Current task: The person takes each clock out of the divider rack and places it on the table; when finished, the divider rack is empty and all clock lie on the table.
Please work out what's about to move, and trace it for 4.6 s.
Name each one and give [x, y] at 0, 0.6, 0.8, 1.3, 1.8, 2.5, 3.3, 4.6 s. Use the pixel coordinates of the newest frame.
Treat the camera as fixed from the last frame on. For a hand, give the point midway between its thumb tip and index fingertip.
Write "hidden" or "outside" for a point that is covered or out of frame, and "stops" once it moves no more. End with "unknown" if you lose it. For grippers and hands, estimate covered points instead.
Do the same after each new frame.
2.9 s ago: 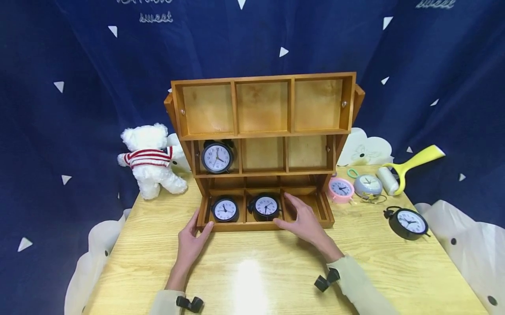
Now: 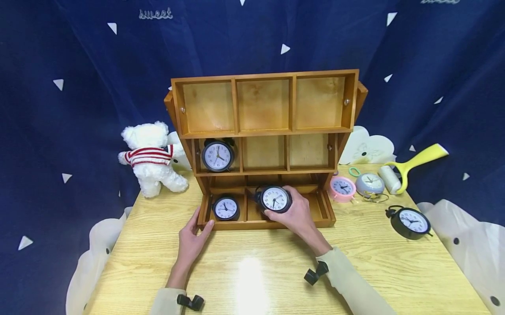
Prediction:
black alarm clock: [275, 199] [295, 200] [305, 202] [343, 208] [366, 214] [371, 218] [374, 220] [375, 221]
right hand: [276, 200] [297, 202] [307, 203] [344, 209] [367, 214] [372, 219] [375, 219] [347, 205]

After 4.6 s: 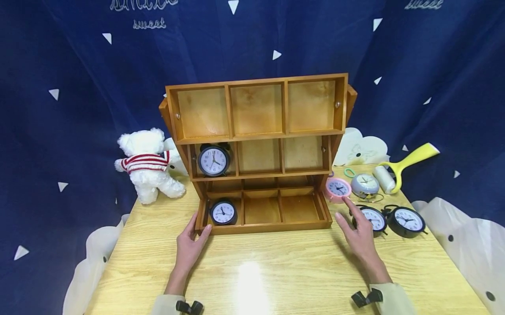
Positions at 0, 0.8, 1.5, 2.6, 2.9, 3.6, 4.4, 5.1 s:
left hand: [206, 219] [206, 218] [205, 219] [207, 169] [214, 164] [218, 162] stops
right hand: [343, 205] [323, 208] stops

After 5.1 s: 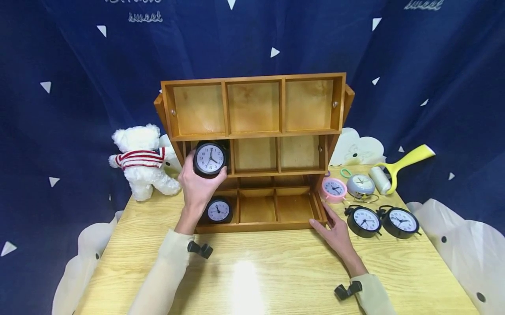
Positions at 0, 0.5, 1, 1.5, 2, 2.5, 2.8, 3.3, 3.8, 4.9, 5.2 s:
black alarm clock: [210, 158] [205, 166] [181, 191] [143, 220] [137, 228] [137, 228] [129, 230] [123, 232] stops
left hand: [214, 159] [208, 166] [185, 190] [149, 219] [143, 228] [141, 229] [133, 231] [127, 234] [128, 235] [125, 233] [123, 228]

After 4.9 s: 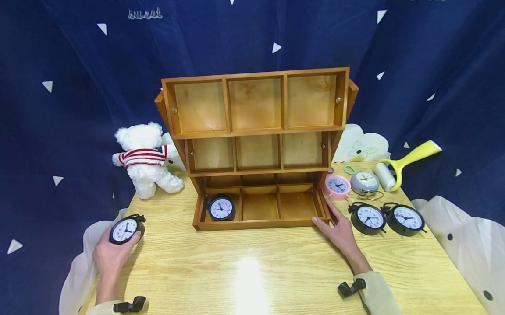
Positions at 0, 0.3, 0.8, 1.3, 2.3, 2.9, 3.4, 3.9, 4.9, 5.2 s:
black alarm clock: [221, 208] [221, 208] [221, 208] [221, 208] [221, 208] [223, 207] [223, 207] [224, 207] [212, 202] [195, 207]
left hand: [129, 231] [127, 226] [139, 215] [169, 212] [218, 206] [226, 208] [227, 211] [228, 207] [218, 204] [200, 207]

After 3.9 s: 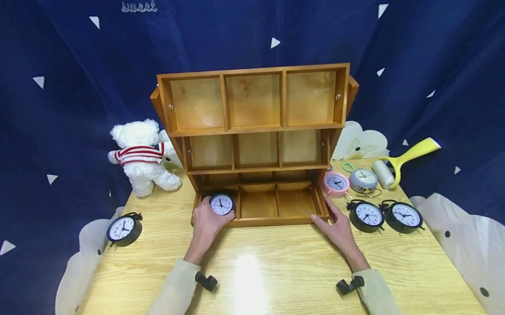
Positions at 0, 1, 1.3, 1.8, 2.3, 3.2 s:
black alarm clock: [222, 205] [210, 201] [192, 205] [159, 212] [161, 216] [163, 218]
left hand: [226, 206] [216, 203] [198, 206] [164, 211] [164, 216] [166, 219]

